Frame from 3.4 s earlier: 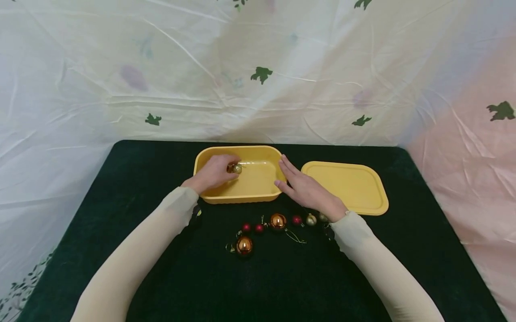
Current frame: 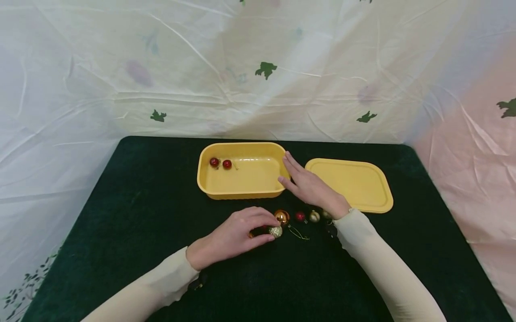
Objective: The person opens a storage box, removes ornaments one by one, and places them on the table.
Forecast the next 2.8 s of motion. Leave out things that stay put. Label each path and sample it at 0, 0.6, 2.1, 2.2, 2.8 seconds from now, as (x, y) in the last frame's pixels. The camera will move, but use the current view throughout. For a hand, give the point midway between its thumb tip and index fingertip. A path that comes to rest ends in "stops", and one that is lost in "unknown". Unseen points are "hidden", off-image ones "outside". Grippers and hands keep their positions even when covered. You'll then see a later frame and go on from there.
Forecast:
glittery gold ball ornament: (276, 231) (275, 239) (272, 243) stops
left hand: (277, 233) (276, 243) (273, 219) (270, 207) (249, 170)

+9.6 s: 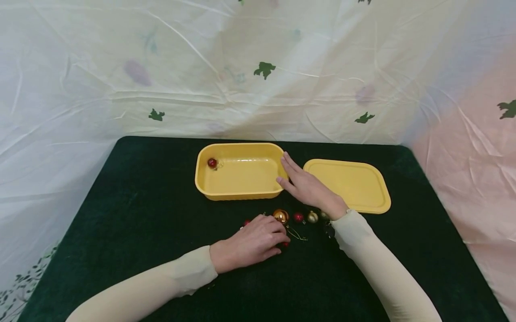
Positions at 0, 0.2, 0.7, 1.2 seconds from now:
left hand: (285, 249) (286, 247) (271, 213) (241, 179)

